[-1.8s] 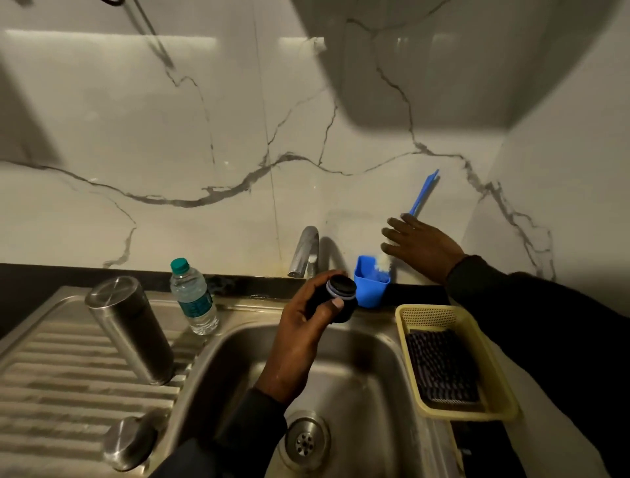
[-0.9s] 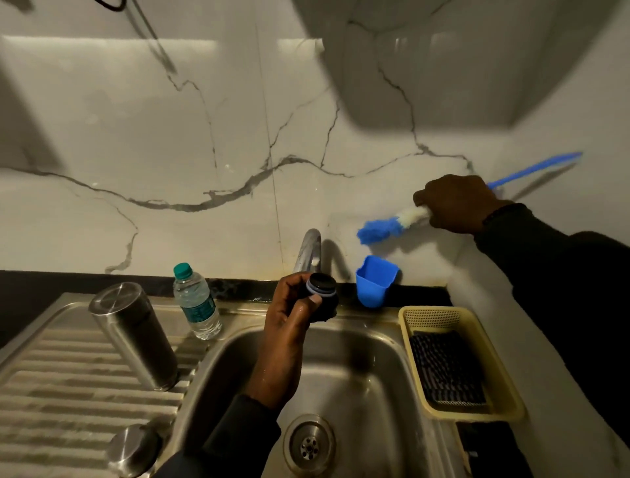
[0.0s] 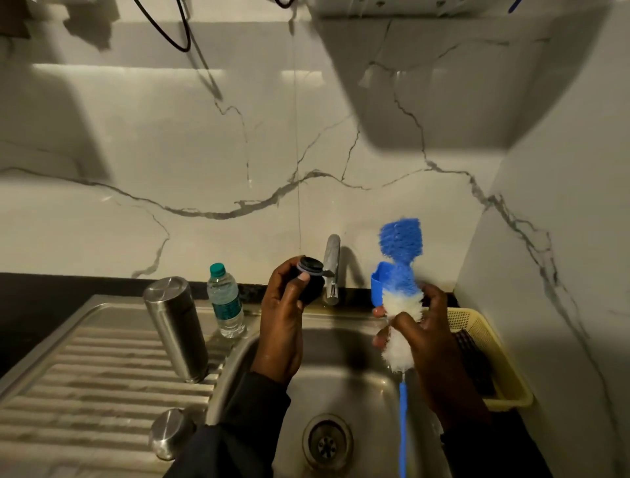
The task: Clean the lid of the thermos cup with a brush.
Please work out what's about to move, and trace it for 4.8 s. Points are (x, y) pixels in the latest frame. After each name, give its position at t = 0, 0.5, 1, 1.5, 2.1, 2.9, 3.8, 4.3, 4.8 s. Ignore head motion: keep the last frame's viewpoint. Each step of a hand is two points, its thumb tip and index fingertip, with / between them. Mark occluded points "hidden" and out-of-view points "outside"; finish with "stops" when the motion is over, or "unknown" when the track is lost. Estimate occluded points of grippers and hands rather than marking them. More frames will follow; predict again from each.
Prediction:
black thermos lid: (308, 278) (298, 282) (294, 282) (305, 252) (302, 247) (306, 235) (302, 211) (284, 163) (272, 205)
blue and white bottle brush: (400, 335) (368, 324) (359, 321) (363, 303) (366, 287) (386, 290) (360, 246) (338, 198) (329, 240)
left hand: (307, 277)/(306, 261) (281, 269)/(294, 262) (275, 264)/(300, 269) (285, 229)/(307, 239) (280, 221)/(302, 232) (311, 232)/(311, 217) (316, 214)/(296, 190) (303, 164)/(283, 145) (290, 203)/(272, 190)
right hand: (387, 307)/(400, 281) (343, 312)/(360, 269) (336, 306)/(343, 279) (351, 277)/(359, 249) (350, 270)/(366, 229) (354, 284)/(374, 237) (337, 244)/(351, 198) (317, 196)/(335, 153) (316, 239)/(322, 205)

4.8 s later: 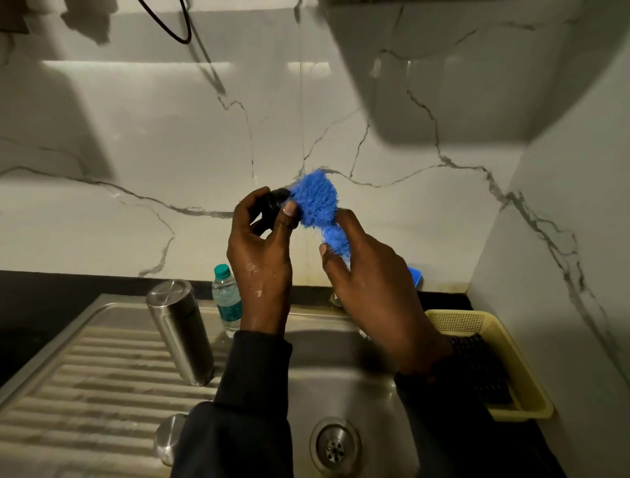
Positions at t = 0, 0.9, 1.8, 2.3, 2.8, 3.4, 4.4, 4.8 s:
black thermos lid: (277, 207) (314, 208) (309, 206) (314, 211) (298, 220) (308, 227) (319, 228) (317, 227)
blue and white bottle brush: (338, 246) (368, 301) (376, 263) (377, 262) (363, 269) (364, 266) (379, 262) (377, 262)
left hand: (295, 205)/(276, 190) (306, 213)/(299, 199) (312, 216)/(304, 195) (304, 214)/(310, 199) (280, 214)/(307, 206) (283, 214)/(317, 214) (313, 216)/(327, 210) (306, 220)/(321, 212)
right hand: (323, 244)/(330, 207) (354, 220)/(346, 221) (356, 245)/(362, 221) (357, 244)/(362, 222) (347, 248)/(354, 211) (347, 252)/(357, 211) (360, 246)/(366, 210) (360, 249)/(365, 212)

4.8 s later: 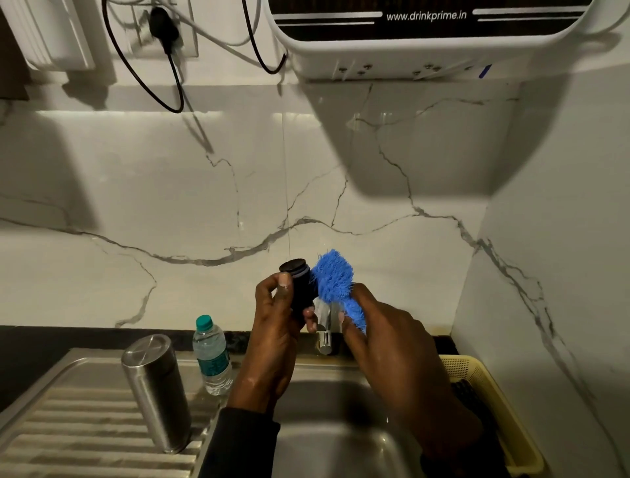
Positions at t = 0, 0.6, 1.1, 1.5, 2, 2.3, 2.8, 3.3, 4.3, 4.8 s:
black thermos lid: (298, 283) (323, 297) (303, 277) (329, 276) (341, 272) (340, 272) (343, 284) (335, 278) (302, 295) (302, 291)
blue and white bottle brush: (355, 318) (369, 320) (366, 350) (366, 344) (353, 337) (354, 335) (356, 340) (354, 348) (375, 308) (356, 344)
left hand: (287, 278)/(302, 268) (331, 300)/(319, 272) (294, 283)/(316, 266) (306, 276)/(335, 265) (327, 288)/(322, 250) (343, 288)/(335, 251) (321, 280)/(333, 272) (341, 296)/(328, 267) (295, 294)/(303, 271) (278, 280)/(307, 268)
right hand: (339, 307)/(343, 270) (349, 305)/(357, 285) (359, 293)/(370, 270) (339, 297)/(345, 282) (356, 288)/(351, 261) (362, 289)/(353, 262) (355, 295)/(348, 269) (358, 288)/(344, 269) (349, 284)/(367, 238) (346, 283)/(347, 255)

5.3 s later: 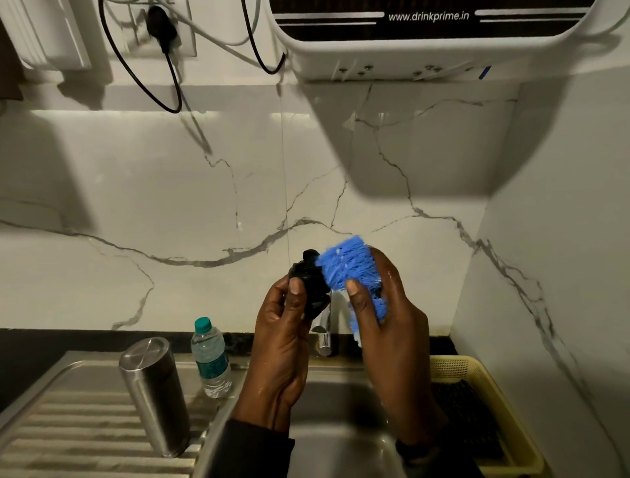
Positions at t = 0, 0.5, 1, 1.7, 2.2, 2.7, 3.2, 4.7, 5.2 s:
black thermos lid: (309, 286) (296, 294) (295, 294) (292, 330) (300, 305) (287, 291) (302, 323) (316, 378) (313, 382)
blue and white bottle brush: (364, 320) (356, 323) (358, 326) (355, 343) (350, 361) (334, 374) (345, 329) (434, 284) (406, 289)
left hand: (306, 281)/(311, 266) (280, 272)/(312, 269) (268, 280)/(308, 272) (282, 292)/(311, 300) (259, 283)/(312, 279) (267, 282)/(296, 265) (269, 293)/(290, 297) (318, 364)/(319, 362) (317, 367)/(317, 365)
right hand: (352, 281)/(374, 244) (339, 293)/(358, 250) (339, 294)/(354, 253) (324, 306)/(318, 266) (336, 294)/(334, 268) (330, 306)/(343, 275) (318, 287)/(321, 241) (401, 311)/(400, 307) (391, 312)/(381, 311)

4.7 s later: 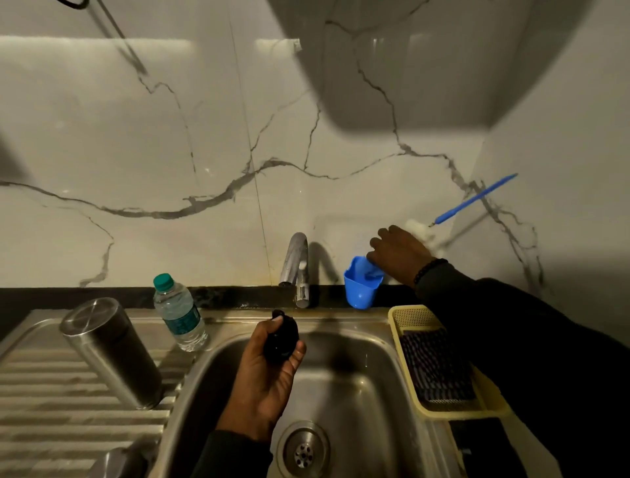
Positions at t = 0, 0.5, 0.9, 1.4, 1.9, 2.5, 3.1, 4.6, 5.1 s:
black thermos lid: (282, 337) (278, 340) (278, 332) (269, 323) (272, 326) (292, 319) (294, 320) (301, 307) (293, 304)
blue and white bottle brush: (418, 233) (388, 238) (383, 241) stops
left hand: (284, 322)/(285, 320) (283, 325)/(283, 323) (275, 316)/(281, 314) (266, 311)/(273, 302) (270, 315)/(273, 307) (299, 309)/(298, 294) (294, 297)/(290, 312) (289, 300)/(297, 296) (293, 308)/(283, 284)
right hand: (381, 262)/(381, 257) (372, 264)/(362, 262) (356, 262)/(346, 249) (300, 294)/(293, 289) (304, 290)/(300, 285) (307, 300)/(293, 296) (303, 289)/(288, 308) (317, 285)/(297, 297) (309, 284)/(294, 288)

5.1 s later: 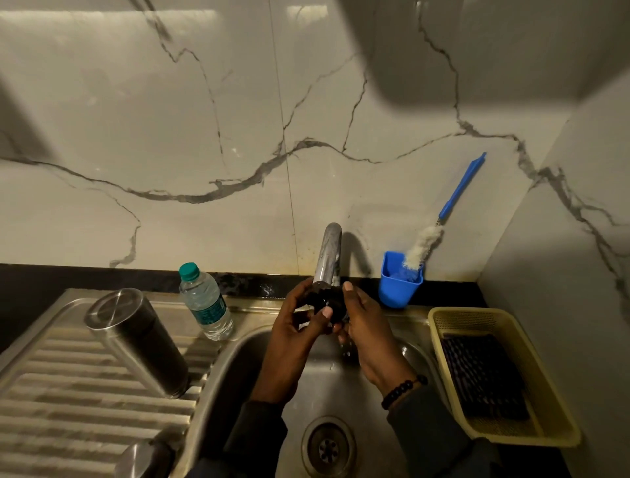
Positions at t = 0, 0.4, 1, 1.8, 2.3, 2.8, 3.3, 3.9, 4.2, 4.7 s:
black thermos lid: (328, 304) (324, 304) (313, 306) (332, 318) (340, 325) (329, 326) (304, 344) (328, 312) (322, 311) (311, 314)
left hand: (328, 309)/(317, 281) (330, 289)/(332, 293) (299, 295)/(315, 308) (312, 299)/(344, 309) (295, 311)/(319, 312) (316, 317)/(337, 317) (317, 344)/(306, 326) (318, 308)/(332, 291) (309, 307)/(329, 292) (313, 315)/(317, 292)
right hand: (347, 283)/(329, 286) (339, 287)/(329, 291) (317, 288)/(312, 304) (323, 332)/(329, 303) (319, 325)/(329, 313) (321, 323)/(327, 308) (338, 337)/(335, 323) (333, 298)/(333, 291) (327, 297)/(325, 287) (319, 296)/(319, 294)

